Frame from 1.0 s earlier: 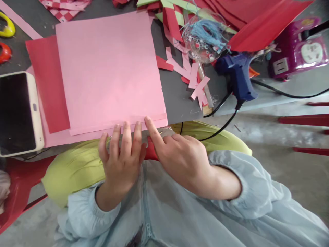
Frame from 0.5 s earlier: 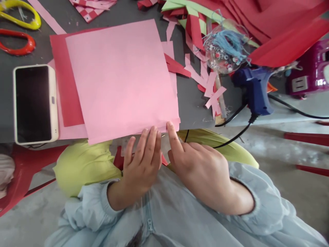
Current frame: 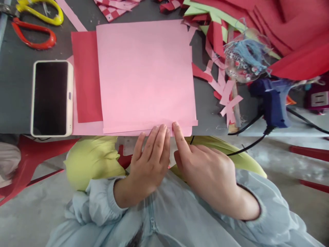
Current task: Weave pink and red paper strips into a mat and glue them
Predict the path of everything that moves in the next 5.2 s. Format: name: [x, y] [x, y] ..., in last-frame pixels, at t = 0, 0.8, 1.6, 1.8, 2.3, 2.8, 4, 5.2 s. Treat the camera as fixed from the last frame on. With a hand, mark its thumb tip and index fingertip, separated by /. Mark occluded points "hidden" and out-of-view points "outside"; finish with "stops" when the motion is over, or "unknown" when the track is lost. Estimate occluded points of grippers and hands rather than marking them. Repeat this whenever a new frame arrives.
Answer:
pink paper sheet with a strip along its edge: [147, 77] [144, 78] [146, 89] [149, 94] [152, 99] [151, 97] [150, 109] [167, 138]
left hand: [166, 150]/[169, 132] [137, 151]/[125, 130] [123, 146]/[125, 128] [118, 147]/[124, 131] [116, 148]/[118, 133] [117, 149]/[122, 127] [120, 164]/[124, 155] [144, 178]/[145, 177]
right hand: [188, 146]/[176, 125] [186, 148]/[177, 126] [179, 146]/[174, 120] [183, 146]/[175, 120] [182, 144]/[172, 123] [181, 148]/[173, 121] [184, 167]/[176, 140] [152, 187]/[155, 187]

